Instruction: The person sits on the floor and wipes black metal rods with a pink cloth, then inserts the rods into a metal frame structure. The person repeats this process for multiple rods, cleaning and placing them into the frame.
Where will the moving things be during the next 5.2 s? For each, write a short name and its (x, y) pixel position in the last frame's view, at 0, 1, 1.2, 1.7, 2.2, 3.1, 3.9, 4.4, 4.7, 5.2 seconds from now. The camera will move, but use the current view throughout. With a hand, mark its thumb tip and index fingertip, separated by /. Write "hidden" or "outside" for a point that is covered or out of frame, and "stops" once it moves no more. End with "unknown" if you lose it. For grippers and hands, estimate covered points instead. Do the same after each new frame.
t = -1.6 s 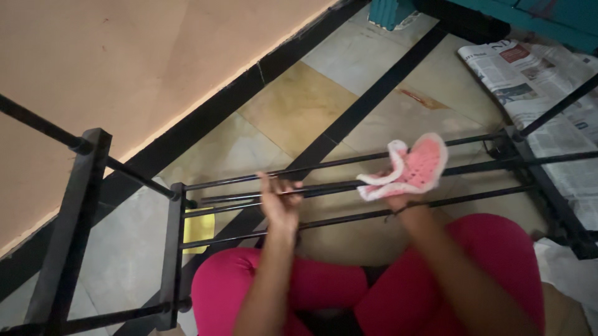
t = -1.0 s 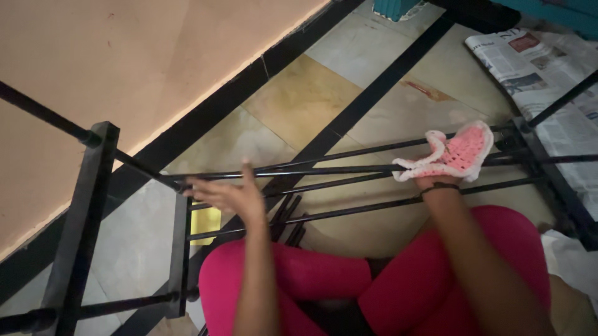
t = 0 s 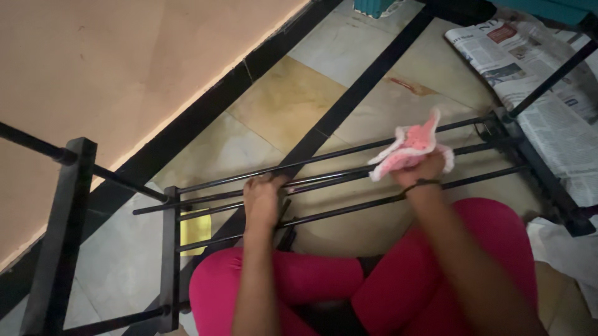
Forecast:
pink crocheted cloth: (413, 149) (526, 107) (540, 116) (486, 123) (426, 141) (383, 156) (392, 163) (369, 178) (370, 179) (373, 180)
black metal rod: (338, 175) (341, 163) (339, 157) (300, 156) (260, 187) outside outside hidden hidden hidden
bunch of black metal rods: (284, 233) (284, 233) (284, 233) (284, 233) (284, 233) (284, 233) (284, 233) outside outside outside
left hand: (286, 191)/(287, 179) (278, 182)/(277, 171) (287, 175)/(287, 160) (289, 165)/(287, 141) (269, 184)/(261, 172) outside outside outside outside outside/(195, 333)
right hand: (432, 134)/(415, 127) (565, 106)/(543, 83) (580, 120)/(556, 96) (554, 122)/(516, 104) (451, 111)/(438, 111) (402, 119)/(385, 116) (409, 127)/(398, 130) (377, 145)/(367, 152) stops

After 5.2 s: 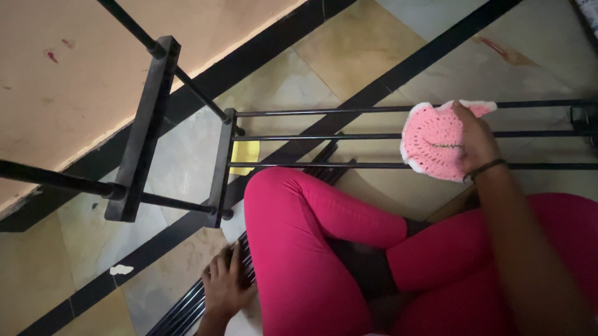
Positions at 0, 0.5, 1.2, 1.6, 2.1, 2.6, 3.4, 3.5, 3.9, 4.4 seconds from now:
pink crocheted cloth: (436, 140) (437, 141) (438, 143) (418, 145) (415, 152) (439, 182) (442, 177) stops
black metal rack frame: (392, 136) (392, 136) (392, 136) (392, 136) (392, 136) (392, 136) (397, 124) (397, 122) (394, 123) (385, 137)
left hand: (262, 281)/(234, 241) (262, 271)/(239, 243) (245, 281)/(225, 238) (391, 176)/(383, 133) (403, 163)/(408, 138) (414, 183)/(432, 169) (397, 188)/(401, 180) (400, 179)/(406, 170) (411, 160)/(421, 147) (426, 179)/(440, 157)
right hand: (457, 103)/(442, 109) (460, 104)/(444, 110) (457, 111)/(447, 113) (432, 131)/(419, 126) (434, 128)/(439, 124) (454, 149)/(457, 144) (462, 132)/(465, 128) (461, 128)/(464, 124) (471, 129)/(473, 124) (488, 174)/(486, 159)

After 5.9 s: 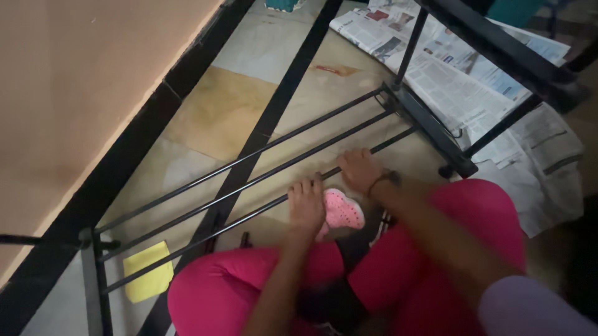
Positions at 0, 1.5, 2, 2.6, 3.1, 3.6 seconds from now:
left hand: (317, 193)/(313, 174) (327, 186)/(326, 168) (326, 185)/(322, 182) (336, 188)/(326, 192) stops
right hand: (344, 171)/(342, 163) (335, 177)/(336, 166) (332, 184)/(335, 173) (339, 188)/(348, 180) stops

